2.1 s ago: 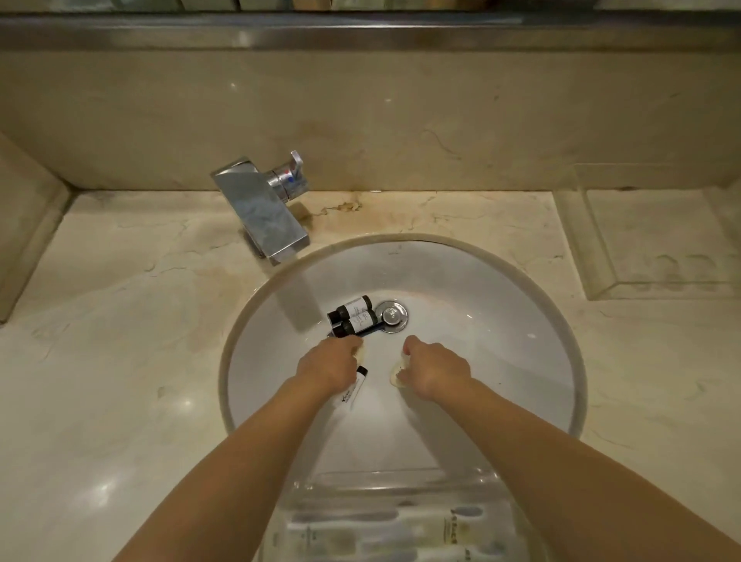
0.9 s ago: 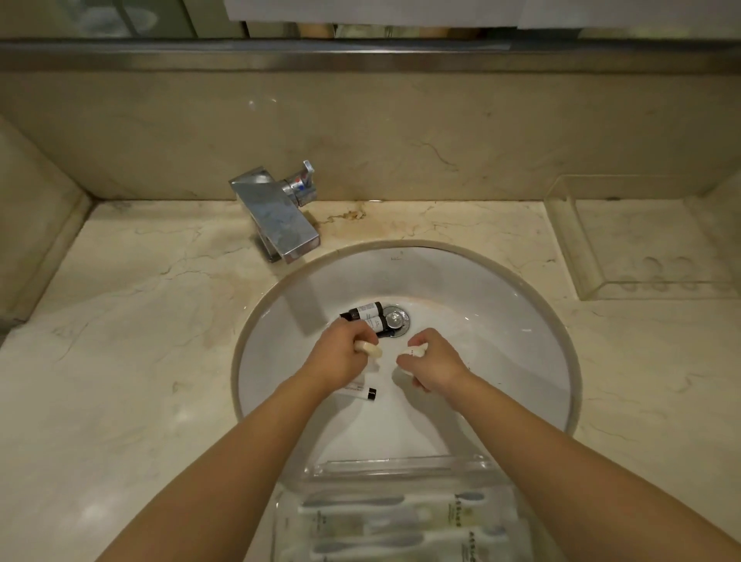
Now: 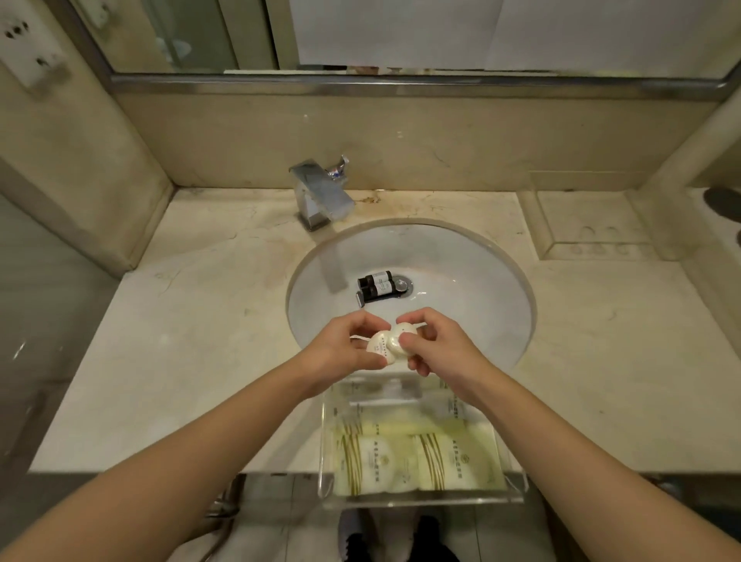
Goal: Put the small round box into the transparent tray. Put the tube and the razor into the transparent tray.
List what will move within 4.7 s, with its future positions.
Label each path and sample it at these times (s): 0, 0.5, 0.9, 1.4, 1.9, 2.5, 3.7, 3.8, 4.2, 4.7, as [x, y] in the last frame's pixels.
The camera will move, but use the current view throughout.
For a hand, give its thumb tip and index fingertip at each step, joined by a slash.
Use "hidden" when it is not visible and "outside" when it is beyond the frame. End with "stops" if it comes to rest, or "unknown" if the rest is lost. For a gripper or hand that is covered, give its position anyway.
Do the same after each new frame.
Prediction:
small round cream box: [382, 346] [366, 409] [359, 433] [357, 435] [361, 434] [352, 432] stops
small round cream box: [403, 340] [407, 412] [393, 429] stops
white tube with black cap: [370, 332] [370, 332] [370, 332] [370, 332] [370, 332] [370, 332] [374, 334] [373, 331] [369, 328] [375, 306]
dark razor: [373, 300] [373, 300] [373, 300] [373, 300] [373, 300] [373, 300] [369, 299] [368, 305] [381, 322] [401, 302]
left hand: [384, 365]/[389, 333] [371, 433]/[380, 391] [363, 448]/[369, 406] [362, 458]/[370, 410] [367, 451]/[363, 415] [367, 376]/[357, 360] [363, 330]/[366, 323] [359, 332]/[363, 325] [358, 336]/[360, 323] [371, 316]/[365, 303]
right hand: [403, 339]/[396, 323] [396, 431]/[395, 393] [382, 446]/[389, 405] [378, 446]/[393, 421] [374, 447]/[394, 427] [404, 354]/[413, 356] [386, 315]/[381, 306] [384, 312]/[376, 299] [391, 321]/[389, 311] [398, 298]/[396, 296]

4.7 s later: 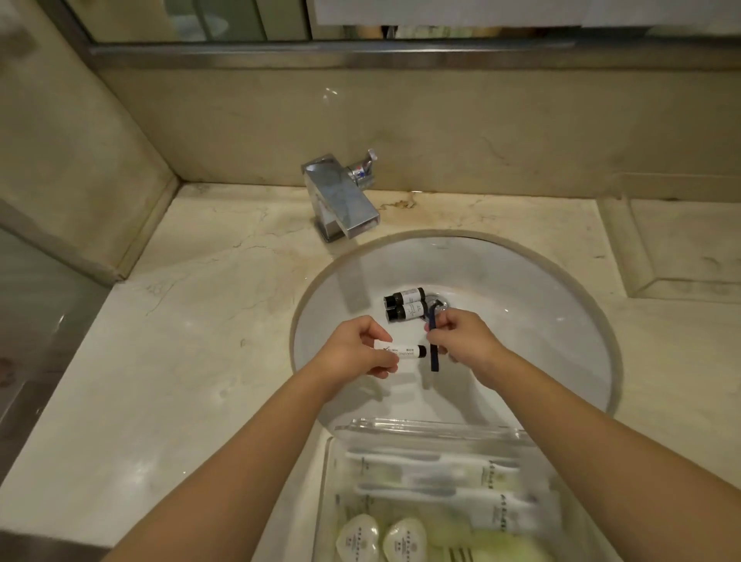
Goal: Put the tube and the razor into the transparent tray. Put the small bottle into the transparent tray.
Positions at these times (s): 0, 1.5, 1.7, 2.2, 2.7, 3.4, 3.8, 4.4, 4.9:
white tube with black cap: [399, 350] [467, 545] [465, 541] [468, 544] [469, 545] outside stops
dark razor: [433, 338] [541, 550] [513, 561] [496, 549] [495, 539] [504, 550] stops
left hand: [394, 364]/[387, 346] outside/[467, 531] outside/[468, 525] outside/[463, 521] outside/[455, 526] outside/[484, 557] outside/[484, 544] [381, 437]/[384, 426] [363, 335]/[367, 335]
right hand: [430, 338]/[427, 335] [544, 523]/[551, 494] [548, 540]/[521, 537] [532, 558]/[528, 547] [536, 544]/[521, 532] [535, 556]/[515, 538] outside/[527, 542] [528, 484]/[509, 476] [471, 364]/[458, 359]

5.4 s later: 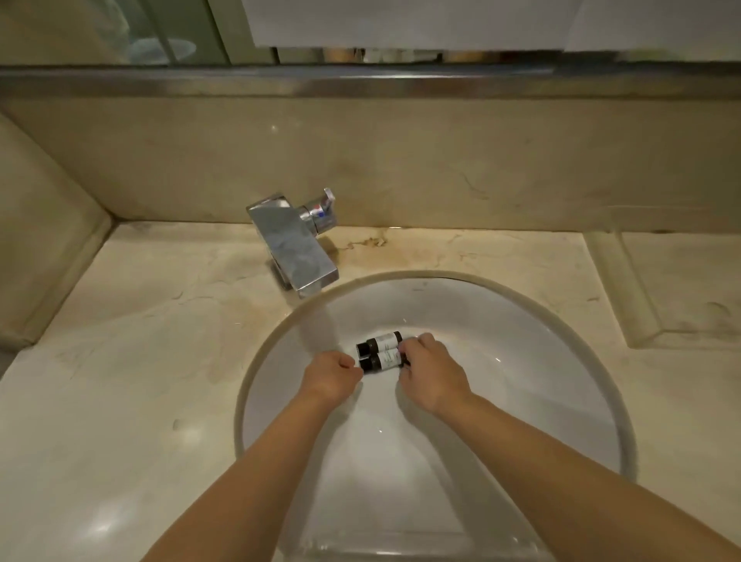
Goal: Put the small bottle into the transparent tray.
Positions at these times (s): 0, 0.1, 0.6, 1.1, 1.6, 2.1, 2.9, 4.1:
small dark bottle with white label: [383, 360] [381, 362] [390, 394] [404, 408] [366, 387] [364, 520] outside outside
small dark bottle with white label: [381, 343] [380, 344] [389, 366] [419, 376] [421, 395] [434, 508] outside outside
left hand: [357, 371]/[359, 371] [359, 369]/[359, 364] [372, 379]/[370, 358] [402, 409]/[395, 397] [379, 378]/[395, 379] outside/[377, 517] outside outside
right hand: [409, 365]/[402, 350] [401, 354]/[393, 336] [374, 375]/[394, 363] [411, 364]/[413, 376] [418, 388]/[410, 384] [451, 527]/[432, 491] outside outside

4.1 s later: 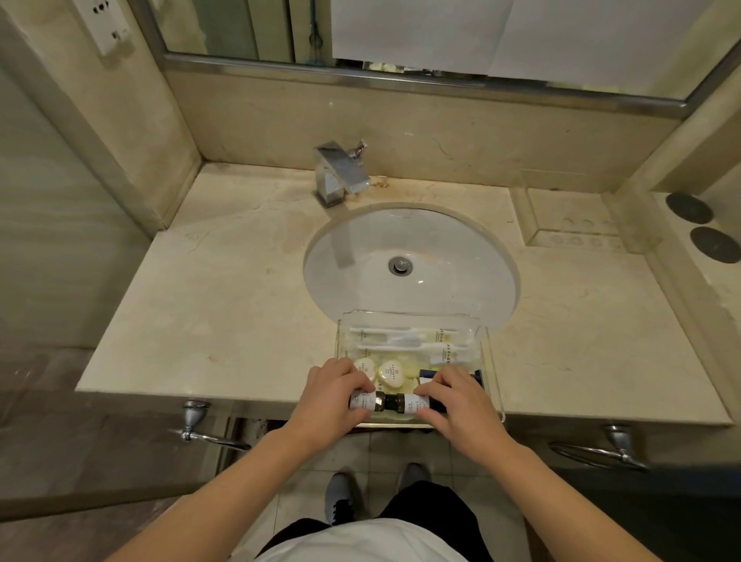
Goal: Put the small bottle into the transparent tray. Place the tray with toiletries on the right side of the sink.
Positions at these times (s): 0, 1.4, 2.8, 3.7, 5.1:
small dark bottle with white label: [365, 401] [364, 403] [566, 225] stops
small dark bottle with white label: [411, 403] [412, 403] [592, 252] stops
transparent tray with toiletries: [413, 370] [413, 370] [441, 325] [552, 315] [535, 273]
left hand: [372, 405]/[374, 384] [363, 431]/[366, 402] [386, 300]/[379, 319] [544, 262]/[538, 271] [535, 258]/[514, 254]
right hand: [415, 409]/[416, 392] [416, 404]/[418, 389] [543, 320]/[531, 331] [662, 320]/[645, 326] [626, 268]/[617, 285]

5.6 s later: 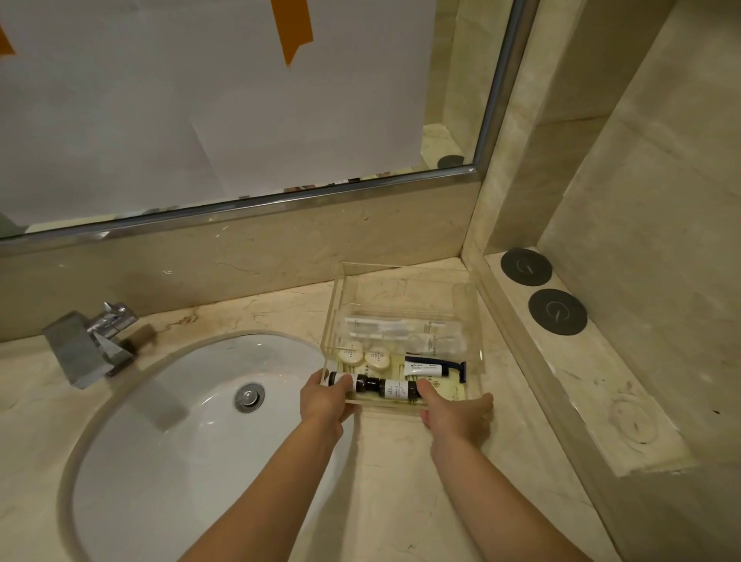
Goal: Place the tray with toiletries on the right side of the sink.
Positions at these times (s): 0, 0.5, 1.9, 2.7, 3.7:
transparent tray with toiletries: [399, 359] [402, 343] [403, 327] [404, 315] [420, 299]
clear acrylic tray holder: [402, 315] [403, 317] [405, 313] [406, 308] [422, 290]
left hand: [350, 379]/[336, 370] [359, 361]/[343, 371] [365, 360]/[340, 360] [367, 357]/[332, 340] [390, 342]/[377, 345]
right hand: [415, 372]/[484, 390] [413, 367]/[457, 393] [408, 359]/[413, 366] [409, 355]/[408, 349] [438, 334]/[440, 327]

